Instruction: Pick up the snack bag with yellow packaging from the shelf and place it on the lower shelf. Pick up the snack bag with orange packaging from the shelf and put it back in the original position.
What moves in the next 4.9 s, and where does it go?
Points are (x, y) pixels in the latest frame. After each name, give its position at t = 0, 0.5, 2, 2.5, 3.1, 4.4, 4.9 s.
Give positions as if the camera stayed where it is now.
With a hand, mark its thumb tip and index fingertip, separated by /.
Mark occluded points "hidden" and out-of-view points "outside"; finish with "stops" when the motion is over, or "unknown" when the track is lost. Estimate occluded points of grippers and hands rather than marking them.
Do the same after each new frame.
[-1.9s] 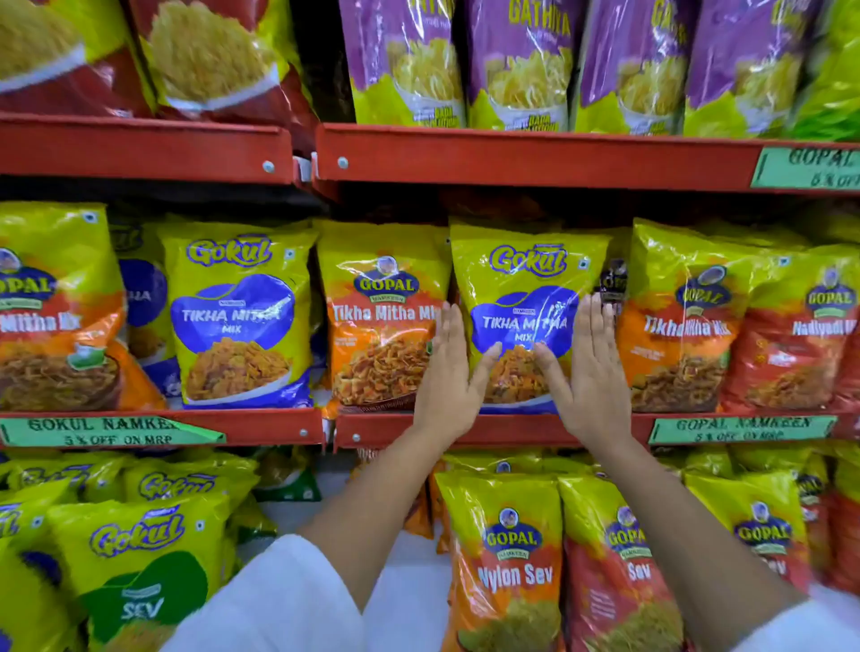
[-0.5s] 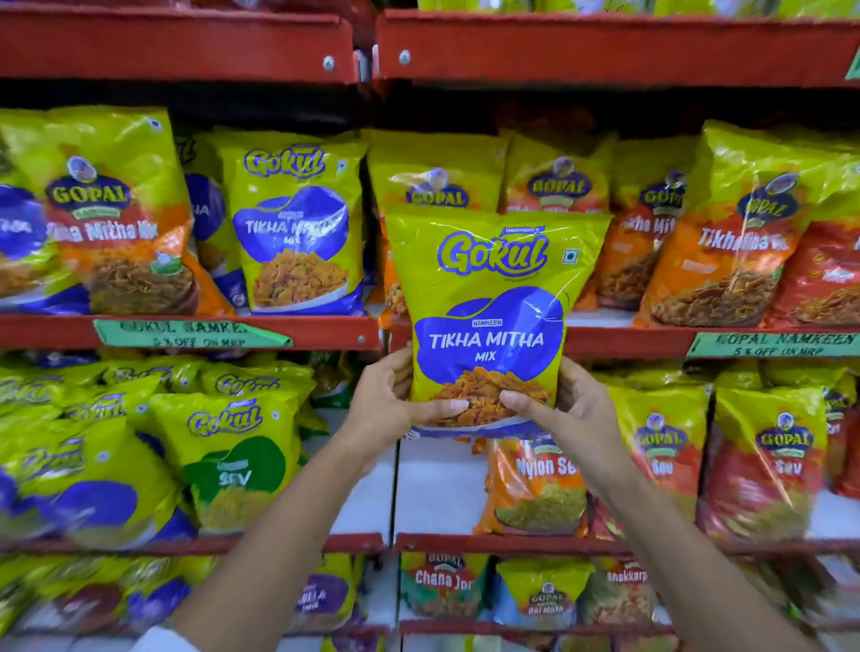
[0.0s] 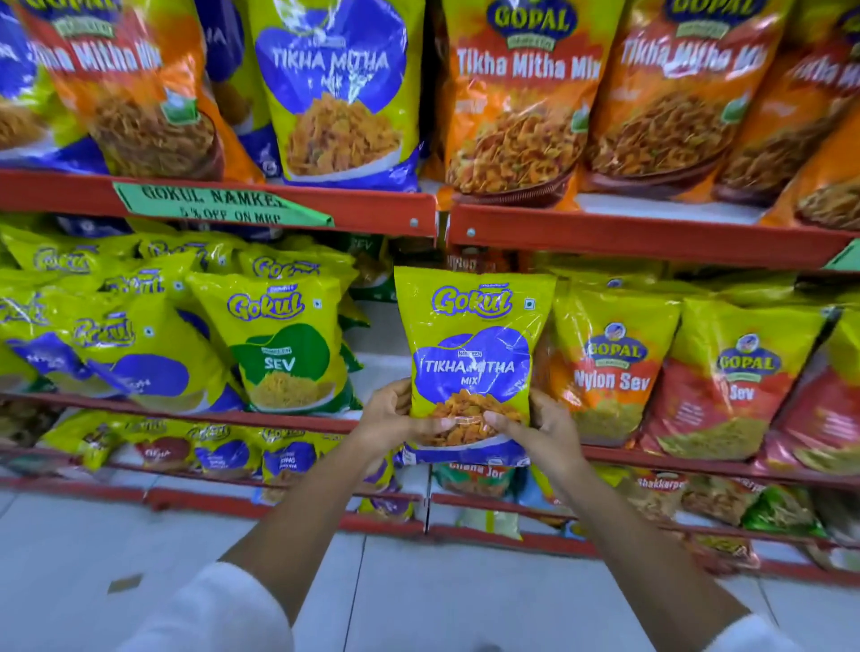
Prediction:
yellow and blue Gokul Tikha Mitha Mix bag: (470, 363) (462, 389) hidden (465, 381) stops
orange and yellow Gopal Tikha Mitha Mix bag: (118, 74) (118, 74) (150, 43) (216, 40) (559, 202) (720, 75) (721, 92)
left hand: (447, 430)/(435, 393) (453, 375)/(439, 399) (144, 154)/(119, 110) (212, 177)/(174, 124) (562, 314)/(520, 254) (743, 156)/(655, 114) (664, 214)/(616, 146)
right hand: (489, 419)/(497, 396) (482, 382)/(489, 397) (160, 141)/(194, 90) (244, 156)/(279, 101) (601, 311)/(609, 261) (760, 153)/(777, 109) (698, 214)/(801, 169)

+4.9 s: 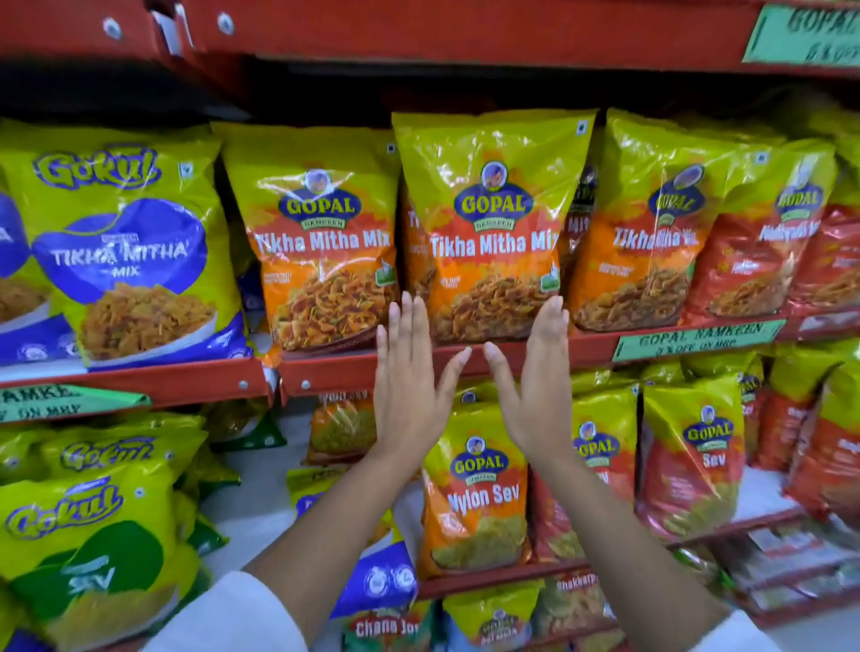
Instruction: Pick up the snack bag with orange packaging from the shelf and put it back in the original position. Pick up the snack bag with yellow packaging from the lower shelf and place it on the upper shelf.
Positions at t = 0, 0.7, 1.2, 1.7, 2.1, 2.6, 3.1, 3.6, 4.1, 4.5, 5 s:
yellow and blue Gokul Tikha Mitha Mix bag: (363, 540) (351, 547) (345, 556) (341, 485) (300, 458) (88, 336) (12, 248) outside outside outside outside
left hand: (463, 352)/(411, 300) (334, 550)/(323, 565) outside/(288, 604) (285, 650)/(271, 554) (263, 619)/(236, 532) outside outside outside outside outside outside
right hand: (489, 348)/(551, 304) (358, 539)/(381, 545) (365, 635)/(373, 576) (356, 629)/(381, 520) (331, 580)/(347, 487) (65, 436)/(76, 371) outside outside outside outside/(36, 176) (75, 263)/(113, 204)

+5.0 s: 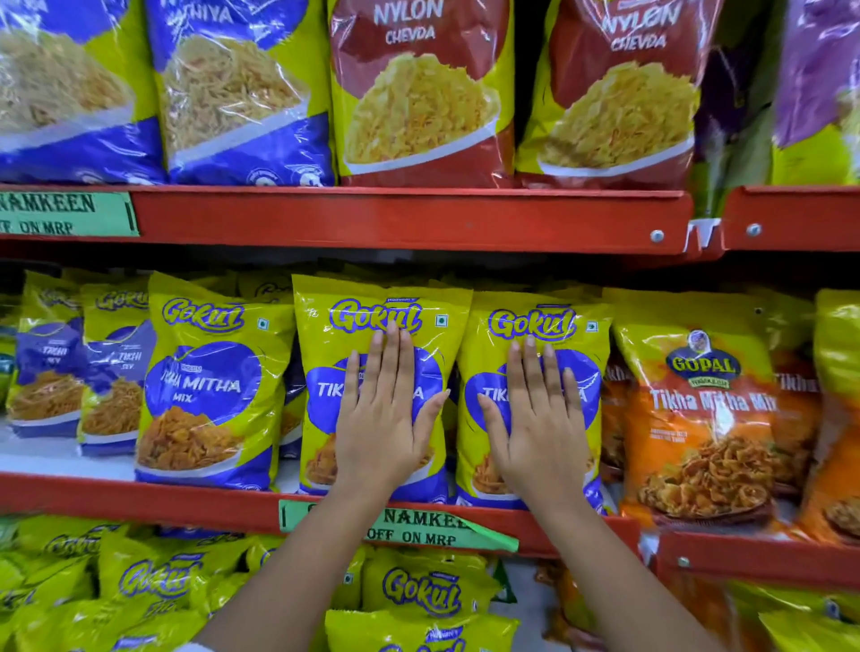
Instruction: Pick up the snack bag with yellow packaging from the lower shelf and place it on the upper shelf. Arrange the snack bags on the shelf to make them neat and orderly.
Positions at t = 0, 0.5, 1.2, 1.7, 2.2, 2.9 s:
yellow and blue Gokul Tikha Mitha Mix bag: (376, 387) (358, 388) stops
orange and yellow Gopal Tikha Mitha Mix bag: (836, 417) (836, 417) outside outside outside outside
left hand: (439, 388)/(395, 337) (580, 423)/(544, 364) (766, 427)/(718, 375) (798, 424)/(714, 385) outside (827, 312)/(793, 313)
right hand: (489, 396)/(524, 348) (663, 424)/(681, 371) outside outside outside outside

